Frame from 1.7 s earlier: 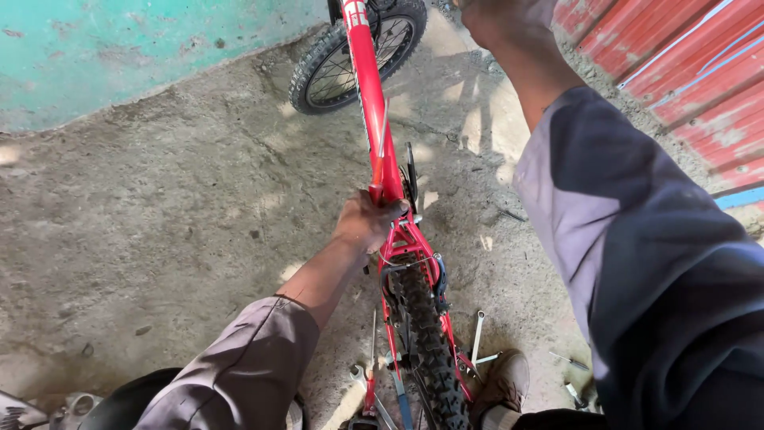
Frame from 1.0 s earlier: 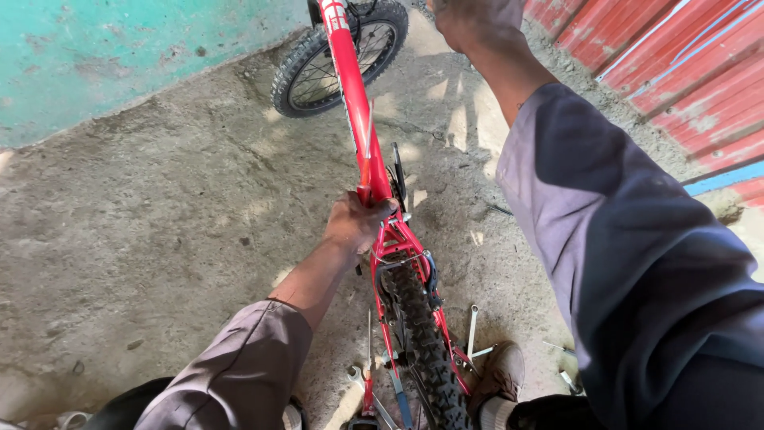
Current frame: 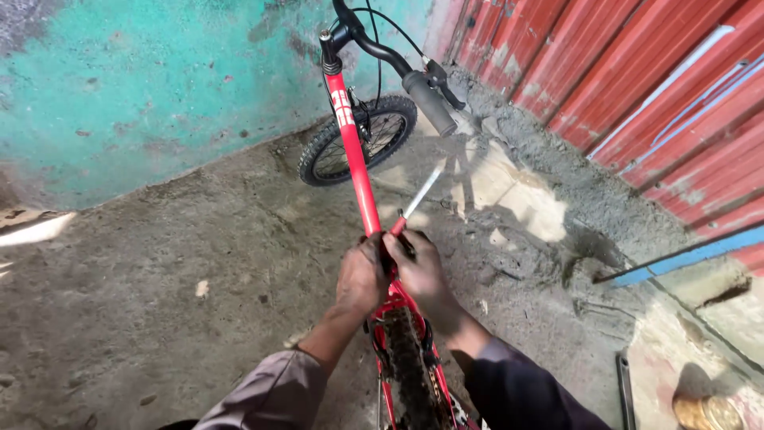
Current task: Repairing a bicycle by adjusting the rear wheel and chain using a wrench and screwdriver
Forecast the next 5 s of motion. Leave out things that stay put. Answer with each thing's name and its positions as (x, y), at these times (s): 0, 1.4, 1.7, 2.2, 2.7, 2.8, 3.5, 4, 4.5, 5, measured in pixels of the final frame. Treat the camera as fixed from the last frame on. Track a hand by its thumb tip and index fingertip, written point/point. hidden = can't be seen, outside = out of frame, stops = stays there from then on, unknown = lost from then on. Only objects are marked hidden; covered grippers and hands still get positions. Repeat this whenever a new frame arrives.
red bicycle: (377, 245) (369, 257) (372, 258) (380, 262) (387, 264) stops
red-handled screwdriver: (407, 214) (498, 328) (495, 333) (492, 331) (495, 334) (496, 334) (500, 338) (500, 340) (500, 338) (503, 346)
left hand: (392, 256)/(385, 243) (357, 232)/(353, 245) (352, 235)/(349, 249) (363, 238)/(365, 250) (376, 239)/(377, 251) stops
right hand: (381, 237)/(383, 236) (536, 330)/(511, 318) (531, 329)/(510, 321) (527, 323)/(506, 316) (530, 325)/(511, 319) (533, 326)/(512, 321) (538, 330)/(518, 326) (538, 331)/(518, 328) (531, 338)/(522, 327) (529, 335)/(526, 336)

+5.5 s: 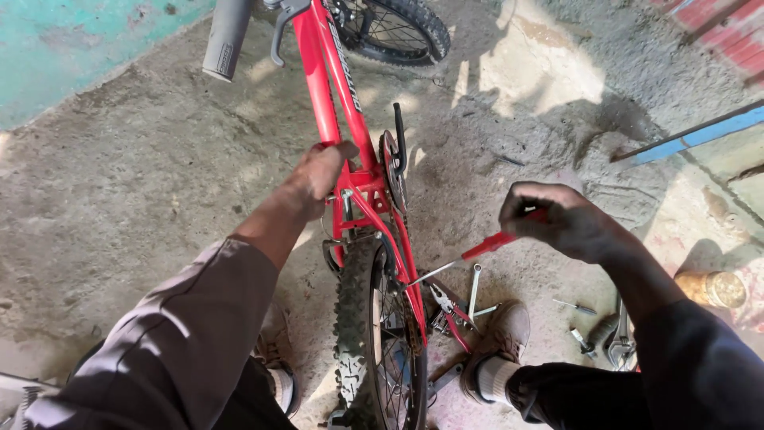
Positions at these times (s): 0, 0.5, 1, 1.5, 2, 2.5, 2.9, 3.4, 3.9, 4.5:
red bicycle: (356, 179) (370, 179) stops
left hand: (355, 151)/(347, 156) (360, 139)/(363, 155) (360, 139)/(365, 156) (363, 134)/(353, 152) (353, 139)/(357, 155) (361, 138)/(352, 156) (360, 138)/(349, 157) (350, 151)/(345, 151) (350, 135)/(348, 154) (355, 137)/(343, 155)
right hand: (512, 233)/(508, 230) (546, 186)/(544, 184) (524, 192)/(522, 203) (506, 240)/(504, 220) (504, 248)/(515, 246) (503, 241)/(502, 226) (506, 239)/(512, 238) (501, 247)/(498, 232) (504, 248)/(519, 247) (503, 245)/(503, 229)

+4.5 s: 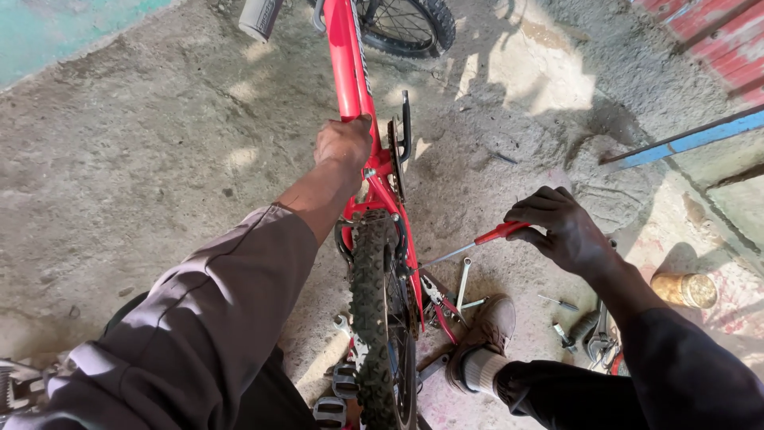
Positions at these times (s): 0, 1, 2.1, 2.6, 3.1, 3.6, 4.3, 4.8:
red-handled screwdriver: (476, 242) (462, 248) (475, 241) stops
right hand: (506, 239)/(506, 224) (489, 248)/(495, 245) (499, 239)/(502, 221) (499, 239)/(501, 221) (499, 239)/(502, 220) (499, 237)/(505, 221) (498, 239)/(502, 220) (500, 242)/(502, 227)

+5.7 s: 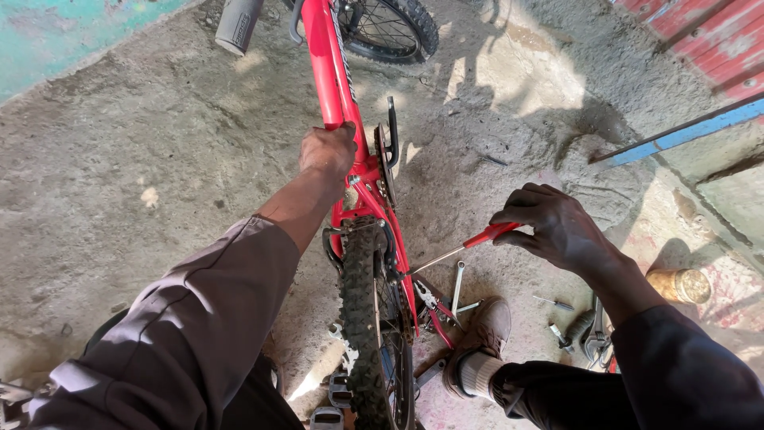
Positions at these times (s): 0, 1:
right hand: (492, 241)/(489, 224) (492, 246)/(500, 241)

